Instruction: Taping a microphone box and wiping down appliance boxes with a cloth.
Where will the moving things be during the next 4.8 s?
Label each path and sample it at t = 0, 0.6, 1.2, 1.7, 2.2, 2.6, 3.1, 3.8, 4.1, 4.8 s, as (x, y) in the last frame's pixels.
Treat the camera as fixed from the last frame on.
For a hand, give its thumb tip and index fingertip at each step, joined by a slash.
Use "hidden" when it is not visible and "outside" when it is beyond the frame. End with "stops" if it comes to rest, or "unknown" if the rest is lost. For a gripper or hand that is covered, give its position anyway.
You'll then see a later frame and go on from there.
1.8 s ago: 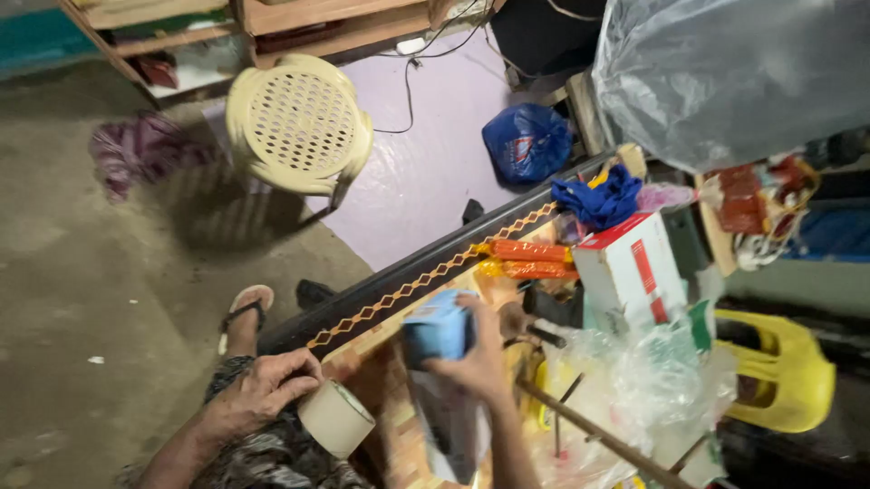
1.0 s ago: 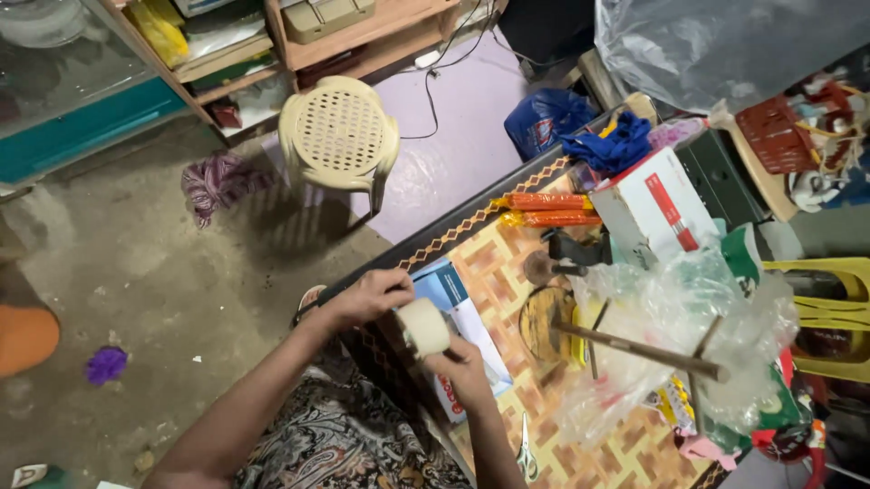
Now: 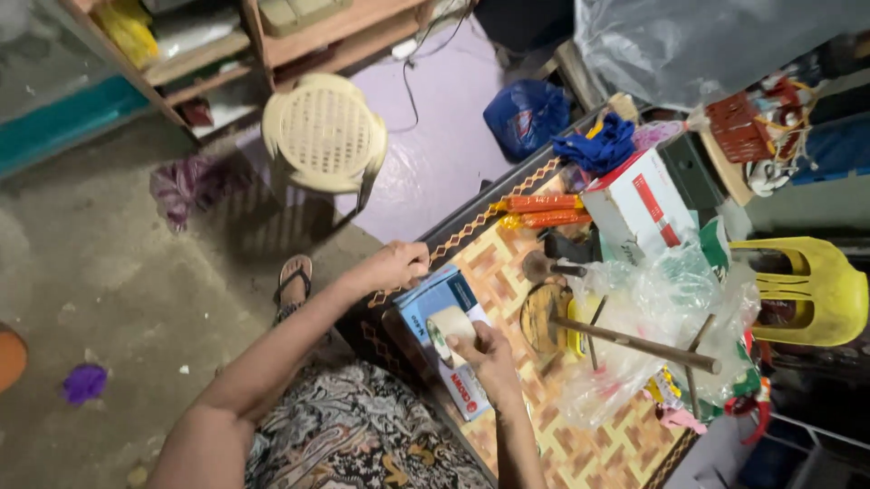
blue and white microphone box: (453, 342) (453, 342) (453, 342) (453, 342) (453, 342) (453, 342) (474, 357) (476, 351) stops
left hand: (423, 269)/(418, 272) (420, 276)/(419, 279) (419, 283)/(417, 287) (413, 289)/(411, 290) (424, 294)/(421, 290) (420, 296)/(427, 292) (441, 351)/(437, 295) (432, 343)/(437, 293) (432, 344)/(451, 294) (437, 345)/(443, 318)
right hand: (452, 343)/(452, 334) (468, 344)/(464, 326) (471, 337)/(470, 335) (466, 342)/(465, 338) (469, 341)/(467, 339) (469, 337)/(469, 336) (473, 335)/(471, 331) (466, 334)/(469, 343) (464, 331)/(469, 342) (470, 348)/(472, 341)

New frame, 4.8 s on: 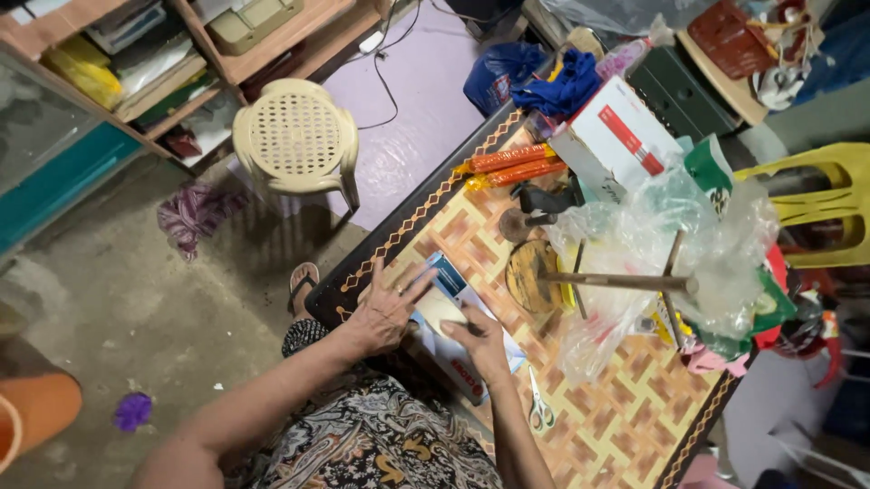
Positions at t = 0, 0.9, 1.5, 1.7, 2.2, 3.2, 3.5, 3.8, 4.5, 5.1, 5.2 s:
roll of clear packing tape: (440, 314) (432, 312) (432, 304) (432, 304) (454, 306) (447, 309) (444, 309) (458, 323) (457, 315) stops
metal scissors: (538, 402) (538, 402) (528, 387) (530, 392) (481, 419) (500, 341) stops
left hand: (415, 330)/(416, 302) (417, 325)/(418, 293) (412, 317)/(402, 298) (402, 315)/(429, 276) (432, 323)/(458, 291) (437, 271)/(452, 269) (413, 294)/(440, 274) (421, 293)/(446, 277) (431, 309)/(476, 309) (447, 311)/(448, 309) (449, 309)/(446, 305)
right hand: (446, 327)/(449, 320) (451, 340)/(475, 320) (524, 412)/(535, 403) (527, 408)/(534, 406) (484, 426)/(482, 411) (447, 327)/(462, 320) (448, 326)/(461, 323) (466, 351)/(476, 342) (465, 344)/(481, 335) (490, 371)/(515, 352) (491, 366)/(515, 347)

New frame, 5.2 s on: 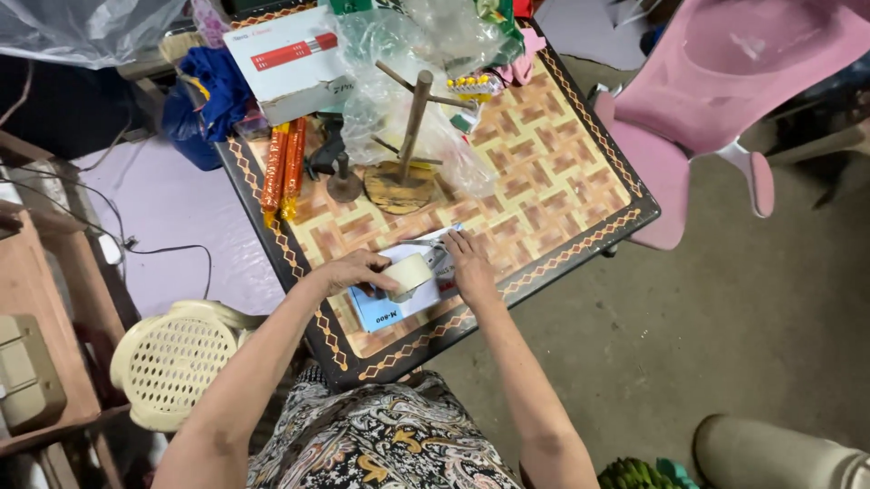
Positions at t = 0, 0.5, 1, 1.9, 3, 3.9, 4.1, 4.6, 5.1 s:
roll of clear packing tape: (406, 276) (406, 275) (409, 275) (411, 274) (291, 249) (249, 336) (251, 335) (280, 304) (332, 265)
metal scissors: (435, 249) (449, 253) (445, 349) (387, 323) (498, 276) (506, 265) stops
left hand: (395, 285)/(394, 285) (396, 283)/(398, 281) (402, 285)/(400, 284) (404, 283)/(403, 281) (281, 268)/(291, 259) (243, 358)/(246, 339) (243, 355)/(245, 337) (265, 319)/(281, 299) (320, 278)/(331, 265)
right hand: (460, 260)/(449, 235) (462, 265)/(461, 256) (447, 364)/(441, 351) (389, 338)/(405, 321) (502, 291)/(515, 281) (392, 298)/(409, 258) (353, 322)/(351, 284) (460, 263)/(478, 248) (485, 262)/(469, 268)

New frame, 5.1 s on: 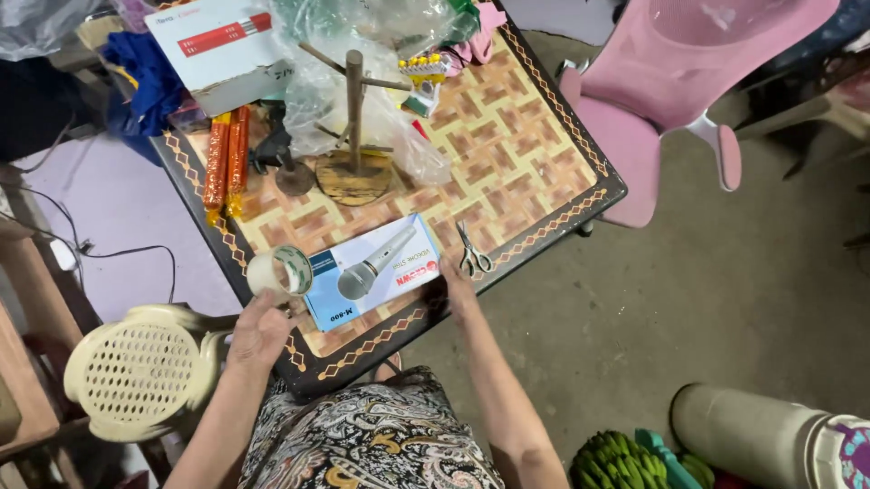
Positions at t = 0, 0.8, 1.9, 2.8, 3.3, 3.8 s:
blue and white microphone box: (370, 272) (377, 306) (355, 312) (353, 305) (359, 302) (361, 303)
roll of clear packing tape: (280, 274) (258, 252) (217, 303) (235, 314) (239, 313) (252, 305)
left hand: (267, 289)/(281, 273) (243, 264)/(259, 246) (199, 329)/(224, 313) (221, 339)/(238, 309) (228, 336)/(239, 309) (243, 329)/(249, 308)
right hand: (451, 257)/(436, 263) (427, 267)/(433, 276) (416, 332)/(426, 307) (371, 338)/(412, 274) (366, 335)/(354, 312) (359, 342)/(341, 317)

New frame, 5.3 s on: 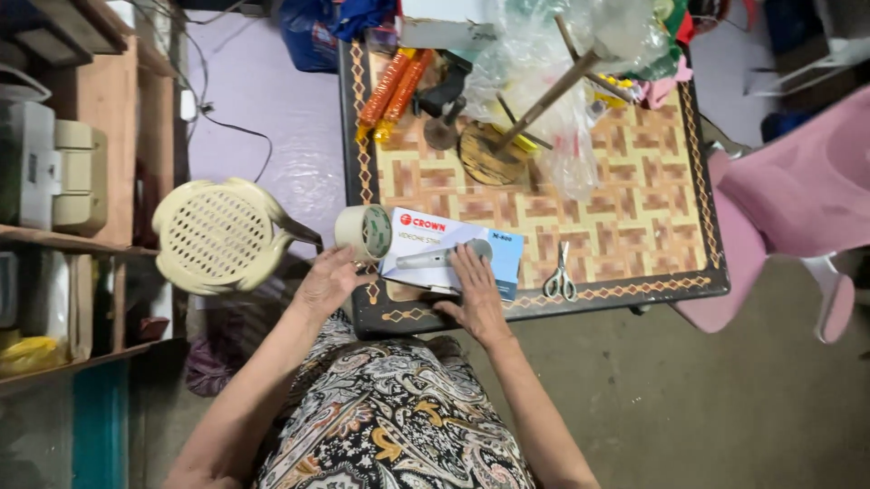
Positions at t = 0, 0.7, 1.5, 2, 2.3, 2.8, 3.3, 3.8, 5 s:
blue and white microphone box: (451, 257) (451, 254) (456, 260) (452, 252) (452, 270) (462, 292) (451, 285) (456, 286) (462, 290)
roll of clear packing tape: (363, 232) (351, 226) (340, 225) (364, 214) (367, 199) (402, 183) (417, 174) (412, 170) (409, 183)
left hand: (350, 249)/(361, 240) (339, 241)/(352, 225) (331, 239)/(347, 230) (354, 230)/(366, 223) (353, 212)/(371, 203) (391, 198)/(403, 189) (402, 190)/(413, 182) (395, 184)/(410, 177) (395, 196)/(406, 182)
right hand: (439, 305)/(451, 252) (410, 311)/(414, 275) (390, 274)/(404, 225) (429, 291)/(436, 219) (441, 290)/(443, 222) (458, 275)/(459, 248) (435, 261)/(439, 229) (526, 242)/(496, 219) (410, 261)/(439, 213)

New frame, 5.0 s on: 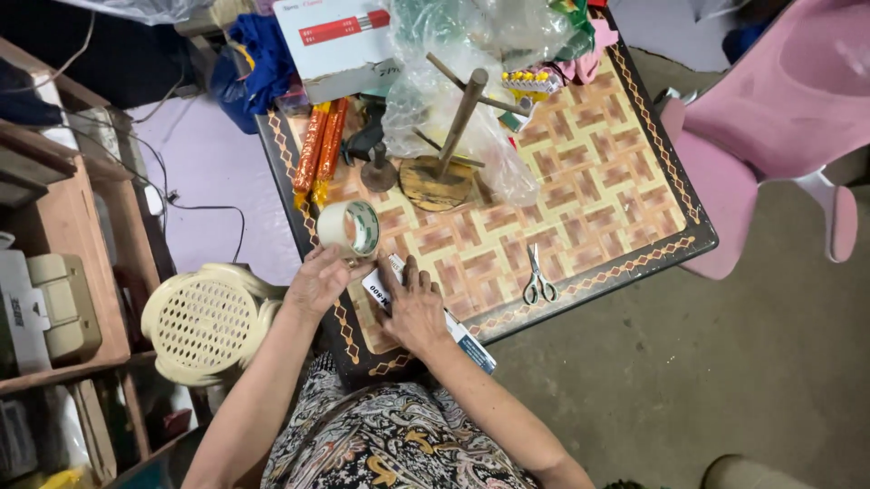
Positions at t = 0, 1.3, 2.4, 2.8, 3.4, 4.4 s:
roll of clear packing tape: (348, 228) (392, 235) (428, 244) (418, 241) (408, 250) (429, 283)
left hand: (336, 247)/(347, 227) (373, 252)/(381, 238) (394, 253)/(420, 228) (386, 242)/(396, 234) (379, 235)/(391, 234) (390, 248)/(378, 221)
right hand: (373, 304)/(385, 250) (415, 256)/(430, 211) (445, 251)/(437, 231) (414, 260)/(429, 238) (403, 282)/(420, 264) (431, 311)/(444, 295)

